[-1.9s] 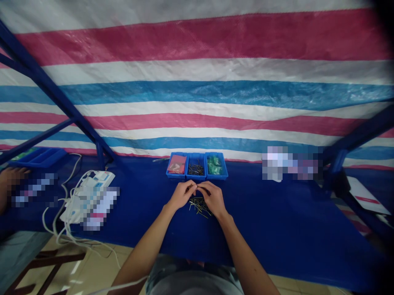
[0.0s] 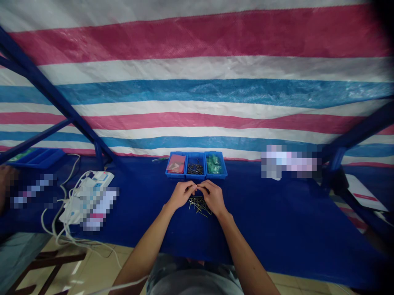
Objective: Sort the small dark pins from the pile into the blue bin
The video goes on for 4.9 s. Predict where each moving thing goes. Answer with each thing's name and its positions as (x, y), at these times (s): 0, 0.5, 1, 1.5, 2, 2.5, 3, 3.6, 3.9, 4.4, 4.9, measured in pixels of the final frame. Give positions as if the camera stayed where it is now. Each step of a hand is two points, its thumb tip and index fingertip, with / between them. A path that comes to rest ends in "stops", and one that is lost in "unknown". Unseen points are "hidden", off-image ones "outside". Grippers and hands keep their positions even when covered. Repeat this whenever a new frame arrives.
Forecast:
small dark pin: (197, 186) (198, 186) (198, 186) (198, 186) (197, 187) (198, 187) (198, 186) (203, 174) hidden hidden hidden
small dark pin: hidden hidden hidden hidden hidden hidden hidden hidden hidden (210, 202) (199, 186)
left hand: (197, 186)/(196, 193) (197, 186)/(197, 192) (197, 186)/(197, 192) (197, 186)/(197, 192) (197, 185)/(196, 193) (197, 186)/(197, 192) (195, 184)/(195, 191) (190, 179)/(192, 185) (190, 180)/(192, 185) (191, 181)/(192, 186) (196, 184)/(197, 186)
right hand: (200, 186)/(197, 188) (201, 185)/(198, 190) (201, 184)/(202, 194) (201, 183)/(203, 194) (199, 186)/(197, 191) (201, 187)/(197, 189) (201, 186)/(200, 186) (206, 174)/(203, 174) (213, 197)/(212, 198) (211, 199)/(211, 202) (203, 185)/(201, 185)

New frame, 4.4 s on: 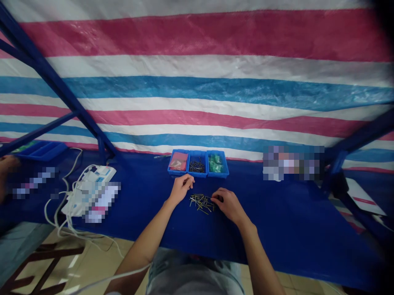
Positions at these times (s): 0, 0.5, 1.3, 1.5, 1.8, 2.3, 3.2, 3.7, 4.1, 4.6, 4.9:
small dark pin: (211, 200) (201, 183) stops
left hand: (194, 178)/(195, 183) (198, 181)/(199, 184) (200, 184)/(200, 187) (199, 184)/(199, 188) (200, 184)/(199, 189) (200, 184)/(199, 189) (200, 184)/(199, 187) stops
right hand: (213, 197)/(212, 200) (205, 183)/(204, 183) (203, 183)/(198, 184) (202, 184)/(197, 184) (204, 183)/(198, 184) (203, 182)/(201, 187) (203, 183)/(201, 187) (204, 183)/(202, 184) (205, 183)/(203, 185) stops

